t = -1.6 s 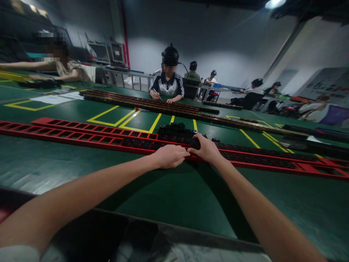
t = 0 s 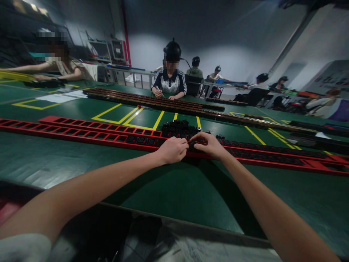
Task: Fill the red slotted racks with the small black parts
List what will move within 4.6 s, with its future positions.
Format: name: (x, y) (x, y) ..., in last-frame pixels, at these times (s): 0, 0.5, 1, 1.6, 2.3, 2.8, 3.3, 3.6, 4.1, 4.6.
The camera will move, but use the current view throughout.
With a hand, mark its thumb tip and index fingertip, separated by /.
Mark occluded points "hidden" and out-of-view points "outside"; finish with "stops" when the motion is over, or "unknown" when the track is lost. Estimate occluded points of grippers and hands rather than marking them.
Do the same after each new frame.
small black plastic part: hidden hidden hidden hidden hidden hidden hidden (205, 135) (208, 132) (191, 142)
left hand: (186, 149)/(186, 150) (185, 148)/(186, 150) (185, 149)/(185, 151) (186, 149)/(188, 149) (186, 149)/(186, 151) (187, 152)/(188, 149) (186, 152)/(188, 150) (186, 152)/(188, 149) (186, 151)/(190, 147) (184, 146)/(189, 138)
right hand: (194, 145)/(192, 140) (194, 149)/(190, 143) (194, 149)/(189, 144) (192, 148)/(190, 146) (192, 148)/(190, 146) (197, 137)/(196, 134) (199, 135)/(199, 134) (201, 135)/(202, 135) (206, 134)/(205, 126) (192, 140)/(189, 137)

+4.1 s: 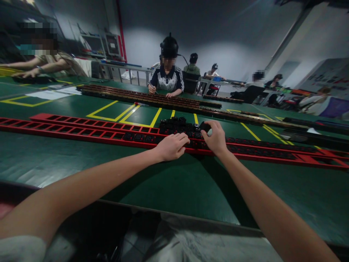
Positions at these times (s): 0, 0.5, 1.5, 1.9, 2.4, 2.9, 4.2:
small black plastic part: (206, 128) (188, 138) (187, 136) (185, 137) (186, 138) (184, 132) (185, 140)
left hand: (184, 147)/(188, 143) (181, 142)/(187, 135) (184, 140)/(187, 130) (185, 140)/(185, 133) (183, 140)/(186, 132) (180, 134)/(182, 126) (181, 143)/(187, 134)
right hand: (203, 130)/(202, 123) (190, 137)/(186, 133) (187, 142)/(184, 126) (186, 143)/(182, 131) (186, 143)/(183, 130) (187, 142)/(184, 126) (187, 140)/(186, 138)

